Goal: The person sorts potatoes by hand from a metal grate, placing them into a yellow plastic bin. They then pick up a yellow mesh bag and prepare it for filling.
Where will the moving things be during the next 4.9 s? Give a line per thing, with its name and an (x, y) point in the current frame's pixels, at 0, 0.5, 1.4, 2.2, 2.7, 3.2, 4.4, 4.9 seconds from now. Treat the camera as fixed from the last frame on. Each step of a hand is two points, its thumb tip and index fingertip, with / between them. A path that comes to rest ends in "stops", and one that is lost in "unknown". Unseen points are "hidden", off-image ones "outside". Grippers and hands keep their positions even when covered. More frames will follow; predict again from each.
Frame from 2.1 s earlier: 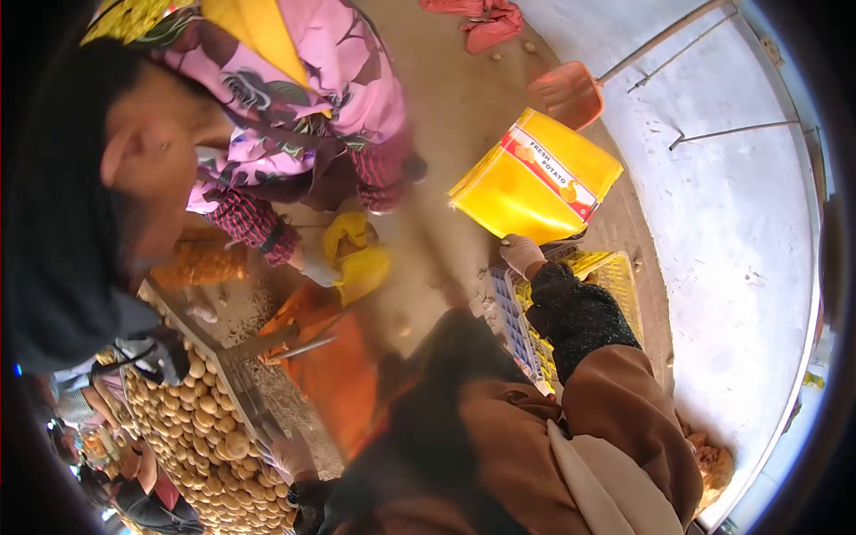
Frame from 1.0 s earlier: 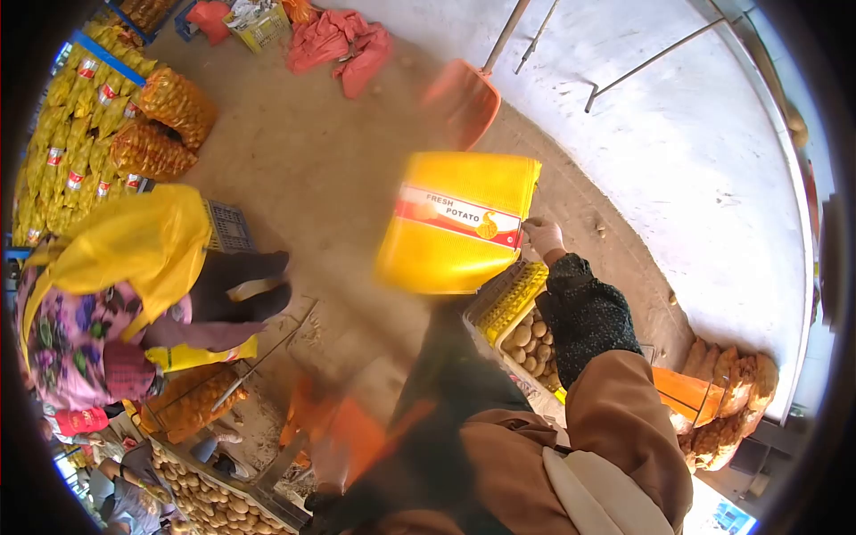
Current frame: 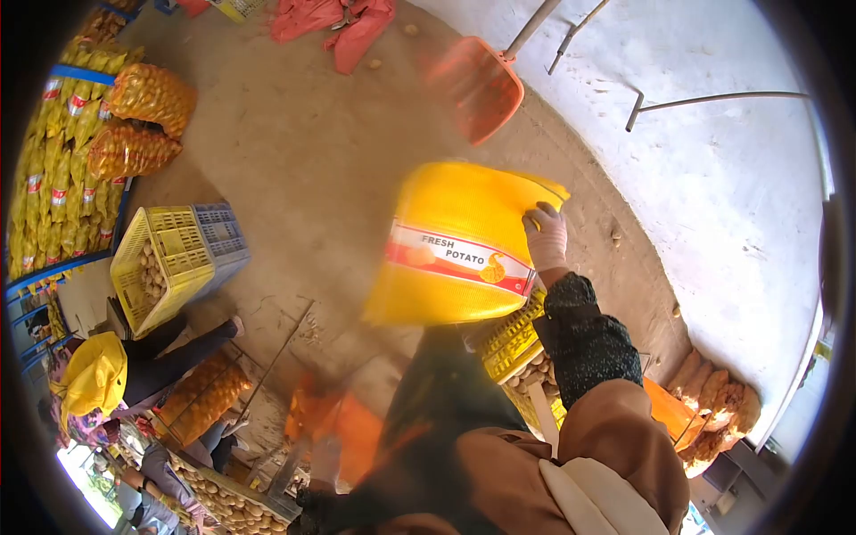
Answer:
yellow mesh potato bag: (461, 246) (458, 254) (452, 273) (293, 392) (279, 470) (308, 472) (293, 468) (287, 483)
left hand: (339, 443)/(333, 432) (339, 428)/(332, 414) (408, 333)/(413, 315) (242, 473)/(233, 457) outside outside/(294, 532) (284, 518)/(286, 514) (264, 533)/(241, 534)
right hand: (526, 219)/(530, 212) (522, 237)/(523, 235) (489, 261)/(466, 252) (540, 224)/(551, 211) (280, 509)/(281, 510) (269, 519)/(268, 510) (265, 494)/(266, 483) (272, 492)/(270, 486)

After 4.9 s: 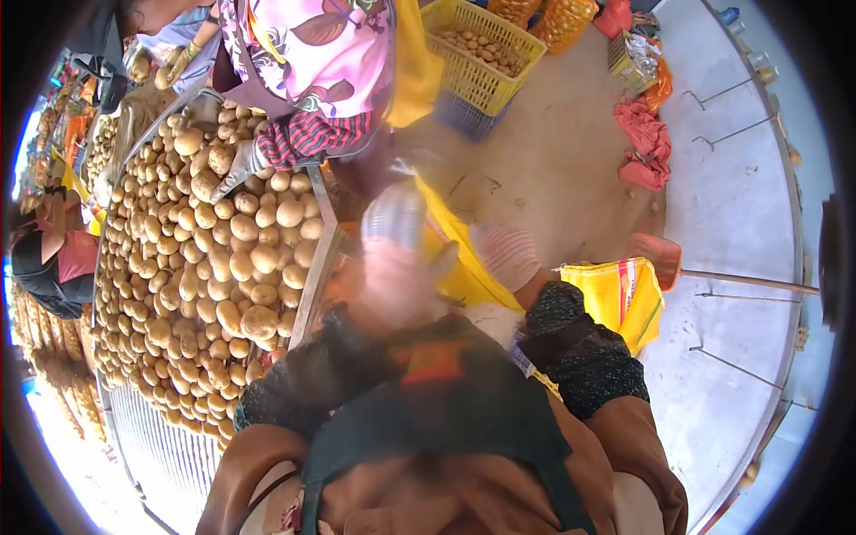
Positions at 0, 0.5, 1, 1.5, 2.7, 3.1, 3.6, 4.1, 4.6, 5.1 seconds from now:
yellow mesh potato bag: (457, 257) (466, 256) (440, 211) (447, 190) (451, 237) (449, 246) (449, 253) (434, 247) (438, 256) (450, 254)
left hand: (441, 246)/(415, 196) (431, 222)/(431, 212) (398, 174)/(402, 172) (413, 163)/(411, 162) (383, 245)/(379, 238) (399, 248)/(390, 247) (388, 261)/(387, 261) (385, 271)/(382, 265) (391, 271)/(382, 267) (392, 266)/(393, 263)
right hand: (481, 242)/(482, 236) (496, 234)/(495, 227) (491, 222)/(495, 210) (495, 193)/(495, 190) (482, 257)/(486, 250) (484, 283)/(488, 286) (475, 292)/(479, 292) (470, 283)/(469, 286) (471, 291)/(468, 298) (476, 293)/(472, 295)

